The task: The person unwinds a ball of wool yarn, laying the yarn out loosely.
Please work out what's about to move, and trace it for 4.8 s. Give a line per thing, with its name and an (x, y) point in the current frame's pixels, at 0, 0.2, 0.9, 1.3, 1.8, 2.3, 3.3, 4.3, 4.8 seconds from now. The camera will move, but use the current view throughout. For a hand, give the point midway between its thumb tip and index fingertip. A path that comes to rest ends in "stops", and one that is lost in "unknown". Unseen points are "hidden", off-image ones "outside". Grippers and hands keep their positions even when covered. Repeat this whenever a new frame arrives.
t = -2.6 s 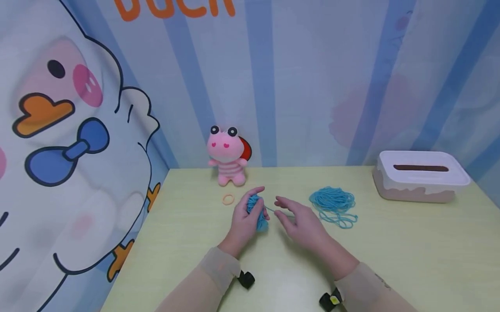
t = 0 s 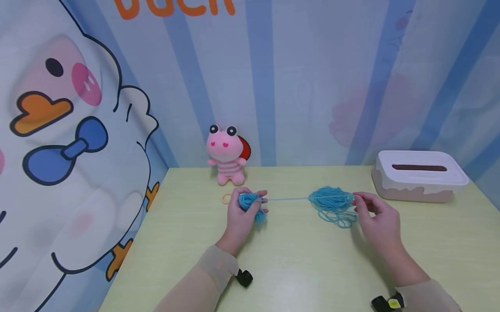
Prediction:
right hand: (346, 194) (350, 194) (345, 209) (325, 204) (270, 209) (293, 204) (335, 197) (349, 205) (331, 201)

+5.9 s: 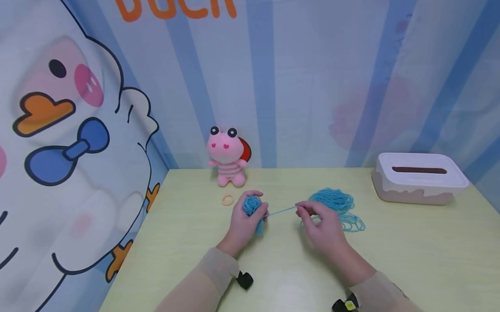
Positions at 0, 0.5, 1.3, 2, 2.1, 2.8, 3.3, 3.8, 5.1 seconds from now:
ball of blue wool yarn: (253, 209) (250, 207) (248, 207) (245, 205) (243, 206) (246, 208) (247, 209) (247, 207) (241, 206)
left hand: (263, 196) (260, 196) (257, 195) (252, 192) (252, 192) (257, 196) (258, 196) (258, 194) (249, 191)
right hand: (293, 204) (316, 199) (335, 197) (356, 197) (359, 197) (336, 201) (267, 203) (279, 201) (346, 205)

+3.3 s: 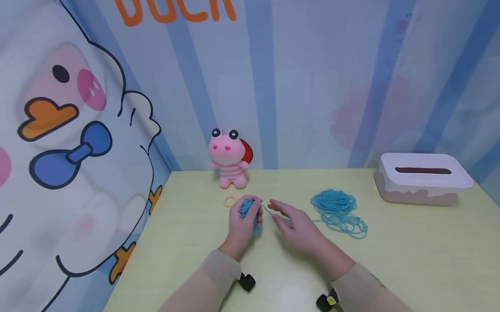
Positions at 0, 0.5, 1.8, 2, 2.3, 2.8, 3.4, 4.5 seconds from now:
right hand: (269, 204) (281, 202) (349, 207) (347, 212) (340, 207) (282, 203) (271, 205) (335, 197)

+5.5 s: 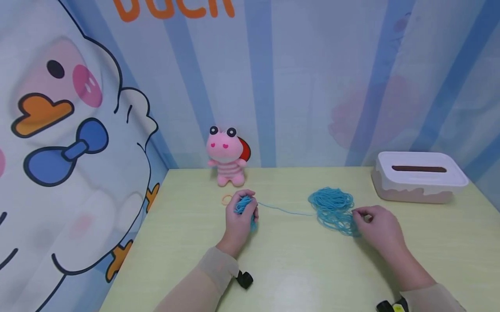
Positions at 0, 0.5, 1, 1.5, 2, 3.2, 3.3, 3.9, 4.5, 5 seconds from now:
right hand: (346, 207) (297, 202) (264, 207) (282, 204) (318, 198) (348, 204) (347, 205) (285, 211) (269, 213) (302, 206)

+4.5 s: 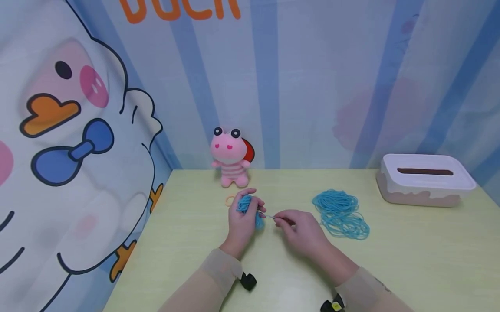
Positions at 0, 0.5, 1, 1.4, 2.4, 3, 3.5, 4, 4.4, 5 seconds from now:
right hand: (272, 214) (306, 208) (340, 202) (356, 206) (279, 213) (275, 208) (308, 201) (329, 199) (345, 199) (350, 211)

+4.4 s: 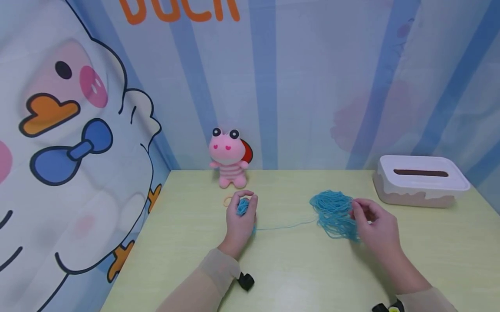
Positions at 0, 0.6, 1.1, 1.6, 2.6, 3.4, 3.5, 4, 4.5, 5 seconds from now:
right hand: (343, 200) (347, 211) (283, 220) (263, 226) (295, 208) (341, 202) (344, 202) (350, 210) (308, 211) (265, 212)

